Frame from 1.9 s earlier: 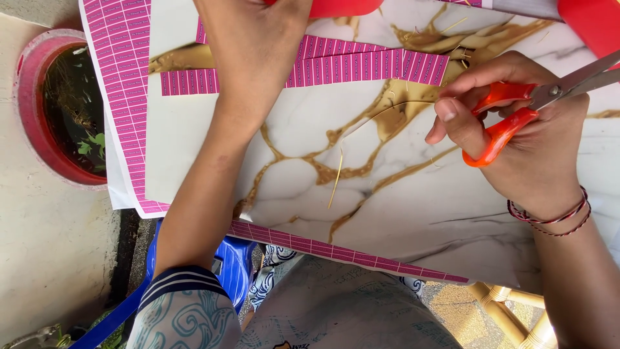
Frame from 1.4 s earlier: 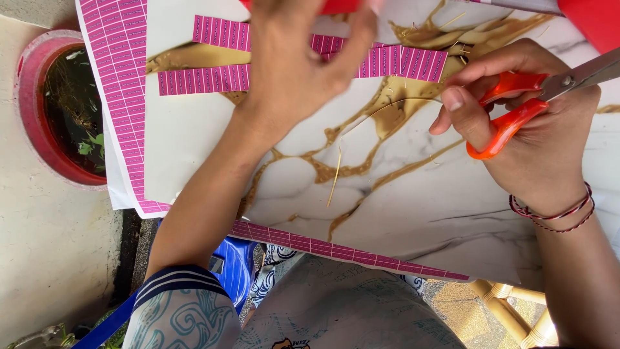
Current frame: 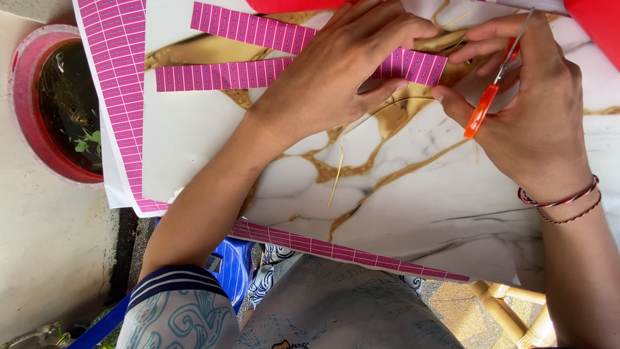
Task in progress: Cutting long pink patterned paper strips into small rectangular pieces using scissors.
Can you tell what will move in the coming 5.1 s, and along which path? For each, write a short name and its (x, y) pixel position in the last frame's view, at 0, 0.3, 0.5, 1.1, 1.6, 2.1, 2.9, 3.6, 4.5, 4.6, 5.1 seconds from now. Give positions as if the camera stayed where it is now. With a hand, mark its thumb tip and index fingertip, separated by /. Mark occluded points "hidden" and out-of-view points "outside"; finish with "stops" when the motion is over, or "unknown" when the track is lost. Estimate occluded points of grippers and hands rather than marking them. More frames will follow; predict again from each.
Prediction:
orange-handled scissors: (494, 85) (480, 92) (477, 89) (594, 70) (603, 101) (608, 93) (558, 101) (443, 153) stops
long pink patterned paper strip: (308, 41) (312, 43) (311, 46) (425, 38) (436, 13) (411, 40) (329, 97) (336, 103) (328, 107) stops
left hand: (416, 87)/(428, 42) (410, 86)/(428, 47) (409, 88)/(430, 48) (415, 106)/(450, 6) (429, 85)/(435, 30) (443, 139)/(445, 100) (436, 90)/(401, 110) (417, 129)/(442, 106) (437, 140)/(417, 153) (439, 133)/(412, 148) (443, 130)/(409, 145)
right hand: (436, 92)/(479, 40) (430, 95)/(470, 44) (436, 92)/(469, 45) (562, 15)/(567, 11) (585, 22)/(588, 51) (568, 55)/(590, 32) (463, 117)/(476, 88) (395, 206)/(418, 183) (401, 202)/(412, 171) (402, 202)/(418, 174) (397, 200)/(400, 168)

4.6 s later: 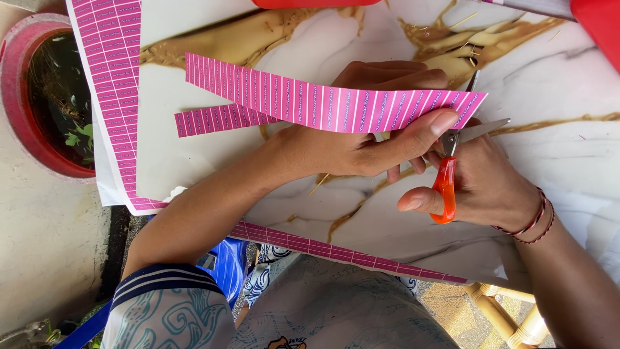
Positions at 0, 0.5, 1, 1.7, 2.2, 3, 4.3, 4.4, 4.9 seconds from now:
orange-handled scissors: (449, 155) (449, 154) (449, 154) (448, 150) (449, 150) (448, 147) (449, 142) (453, 142) (517, 129)
left hand: (447, 139)/(418, 153) (451, 136)/(414, 150) (441, 142)/(432, 151) (407, 130)/(441, 117) (412, 151)/(442, 113) (443, 128)/(438, 113) (420, 131)/(442, 115) (415, 130)/(440, 114) (423, 118)/(439, 110)
right hand: (403, 205)/(419, 176) (398, 203)/(402, 170) (399, 203)/(400, 170) (398, 194)/(404, 168) (395, 189)/(397, 175) (392, 169)/(406, 183) (391, 167)/(397, 180) (398, 165)/(403, 178) (438, 127)/(443, 115)

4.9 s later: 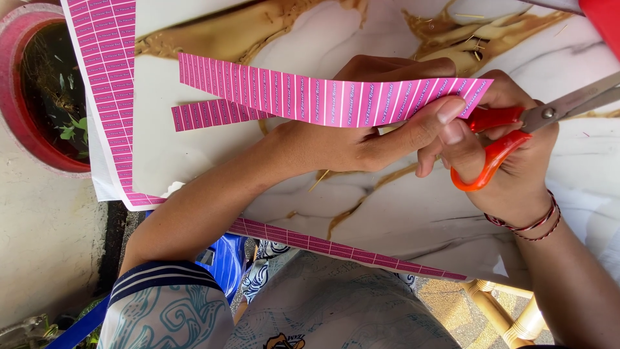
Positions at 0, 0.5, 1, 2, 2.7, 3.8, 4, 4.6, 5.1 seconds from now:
orange-handled scissors: (523, 124) (545, 130) (450, 146) (445, 149) (445, 150) (445, 148) stops
left hand: (425, 112)/(442, 104) (460, 128)/(438, 160) (444, 113)/(449, 100) (453, 112)/(416, 122) (451, 112)/(419, 123) (452, 112)/(411, 127) (451, 111)/(413, 126) (451, 110)/(409, 125) (453, 108)/(416, 122)
right hand: (441, 121)/(447, 110) (450, 111)/(449, 138) (395, 178)/(407, 178) (395, 189)/(404, 171) (395, 195)/(412, 175) (395, 192)/(405, 174) (391, 187)/(402, 179) (388, 177)/(401, 181) (388, 177)/(399, 181)

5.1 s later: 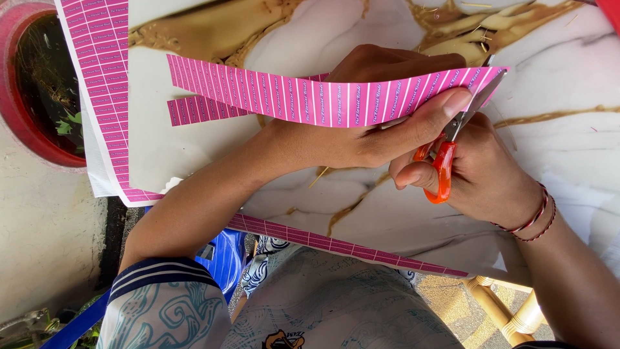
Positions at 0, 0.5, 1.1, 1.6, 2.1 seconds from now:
orange-handled scissors: (450, 139) (449, 135) (447, 133) (435, 139) (556, 98)
long pink patterned paper strip: (335, 104) (329, 99) (327, 105) (332, 66) (329, 86)
left hand: (465, 101)/(425, 115) (464, 94)/(425, 113) (458, 94)/(439, 116) (449, 60)/(442, 96) (464, 51)/(451, 71)
right hand: (392, 172)/(403, 176) (399, 165)/(401, 176) (399, 163)/(401, 169) (382, 183)/(400, 168) (463, 85)/(470, 70)

